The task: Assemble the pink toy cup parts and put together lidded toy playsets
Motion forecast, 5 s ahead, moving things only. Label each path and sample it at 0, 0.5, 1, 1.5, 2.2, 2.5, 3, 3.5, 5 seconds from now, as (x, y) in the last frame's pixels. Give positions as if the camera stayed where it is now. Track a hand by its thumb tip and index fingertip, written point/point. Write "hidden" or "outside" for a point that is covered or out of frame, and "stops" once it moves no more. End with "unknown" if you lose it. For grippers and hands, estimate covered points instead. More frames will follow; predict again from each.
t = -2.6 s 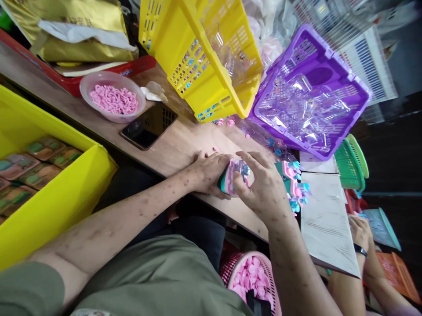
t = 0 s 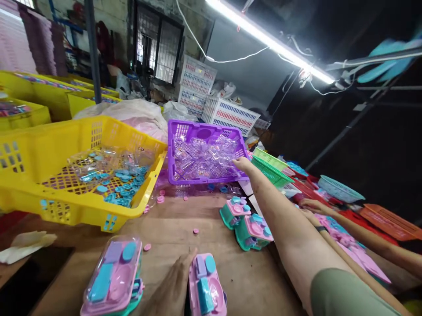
pink and teal toy playset: hidden (208, 285) (203, 281) (203, 281) (205, 276) (206, 275) (205, 277) (206, 275) (157, 257)
pink and teal toy playset: (254, 233) (254, 233) (254, 233) (254, 233) (254, 233) (254, 233) (254, 233) (254, 233) (228, 277)
clear plastic lid: hidden (231, 185) (222, 282) (211, 286) (197, 291) (195, 292) (193, 293) (197, 285) (157, 247)
right hand: (229, 155)/(233, 157) (213, 196)/(227, 168) (214, 298)/(211, 258) unknown

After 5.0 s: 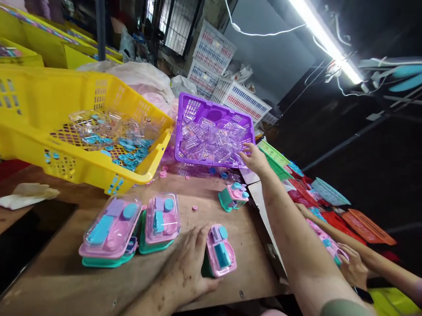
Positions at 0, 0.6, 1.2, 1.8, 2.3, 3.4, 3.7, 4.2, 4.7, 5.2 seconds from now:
pink and teal toy playset: (220, 251) (218, 251) (216, 248) (214, 250) (212, 253) (213, 254) (207, 239) (185, 219) stops
pink and teal toy playset: (233, 197) (233, 197) (233, 197) (233, 197) (233, 197) (233, 197) (233, 197) (229, 201) (219, 227) (219, 253)
clear plastic lid: hidden (239, 149) (223, 252) (215, 258) (211, 261) (214, 257) (208, 233) (187, 211) stops
left hand: (214, 281)/(215, 226) (217, 287)/(213, 226) (217, 284)/(208, 222) (217, 284)/(209, 227) (217, 284)/(211, 233) (216, 285)/(210, 232) (213, 266)/(210, 231) (215, 284)/(228, 262) (209, 267)/(221, 234) (213, 273)/(213, 225)
right hand: (239, 154)/(241, 148) (231, 157)/(243, 147) (221, 232)/(210, 221) (211, 238)/(207, 227) (209, 242)/(201, 229) (212, 238)/(205, 227) (215, 226)/(214, 207) (227, 194)/(230, 188) (237, 171)/(239, 158) (269, 211)/(244, 192)

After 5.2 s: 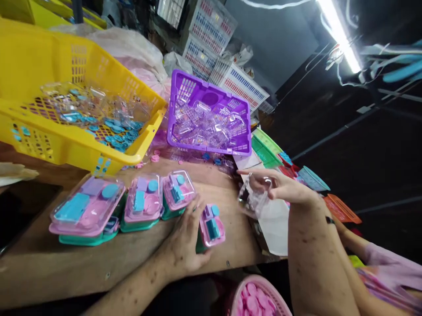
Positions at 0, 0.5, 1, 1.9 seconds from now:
clear plastic lid: (253, 197) (214, 225) (208, 227) (206, 225)
left hand: (204, 247)/(205, 204) (210, 252)/(201, 200) stops
right hand: (261, 190)/(237, 174) (214, 214)/(205, 200) (211, 216)/(203, 203) (205, 217)/(196, 206)

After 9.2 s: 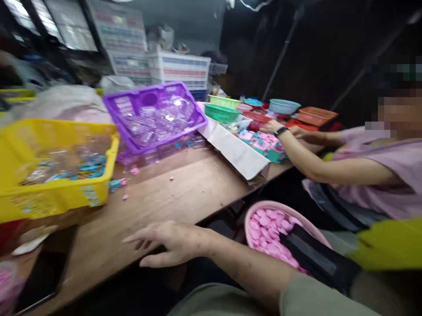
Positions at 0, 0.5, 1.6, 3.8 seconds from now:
right hand: (136, 274)/(120, 245) (185, 271)/(170, 250) (192, 241)/(182, 226) (216, 261)/(206, 259)

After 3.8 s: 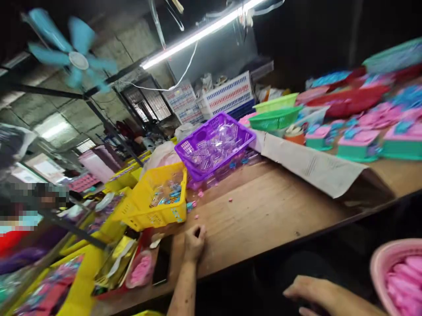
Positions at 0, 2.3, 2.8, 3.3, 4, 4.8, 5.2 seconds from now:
pink toy cup: hidden (258, 209) (220, 202) (224, 211) (213, 232) (217, 241) (216, 238)
small pink cup handle: hidden hidden hidden hidden (168, 243) (211, 244) (211, 242)
left hand: (204, 221)/(200, 236) (142, 244)/(139, 251) (137, 267)/(138, 268) unknown
right hand: (291, 303)/(278, 295) (261, 208)/(268, 214) (221, 204)/(227, 206) (224, 211)/(225, 211) (212, 233)/(213, 232) (216, 241)/(218, 249) (216, 241)/(219, 248)

